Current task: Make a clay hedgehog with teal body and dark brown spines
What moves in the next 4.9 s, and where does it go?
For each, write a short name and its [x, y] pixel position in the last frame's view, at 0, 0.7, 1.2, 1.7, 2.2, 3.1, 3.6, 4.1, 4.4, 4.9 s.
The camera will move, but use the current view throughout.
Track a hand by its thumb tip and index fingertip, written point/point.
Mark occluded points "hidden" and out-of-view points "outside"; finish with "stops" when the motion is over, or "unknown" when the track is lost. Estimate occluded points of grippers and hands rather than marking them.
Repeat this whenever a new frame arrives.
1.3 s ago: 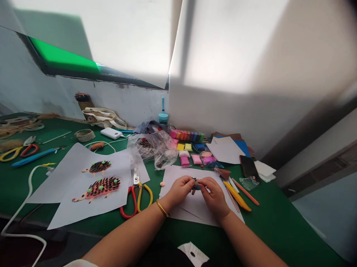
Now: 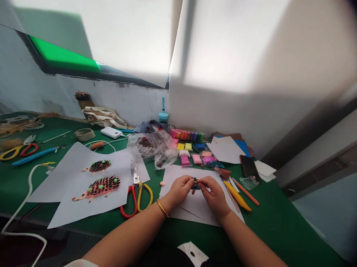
left hand: [194, 180]/[193, 189] [189, 174]/[190, 179] [185, 171]/[186, 175] [186, 172]/[186, 175] [185, 172]/[187, 175] [186, 172]/[187, 175] [186, 171]/[200, 180] [194, 180]/[199, 178] [194, 179]/[200, 179] [194, 182]/[195, 187]
right hand: [200, 184]/[197, 182] [207, 178]/[205, 178] [203, 183]/[200, 184] [201, 183]/[198, 184] [200, 184]/[197, 183] [200, 183]/[198, 185] [196, 187]/[192, 183] [193, 190]/[190, 187] [199, 184]/[196, 187] [200, 185]/[198, 179]

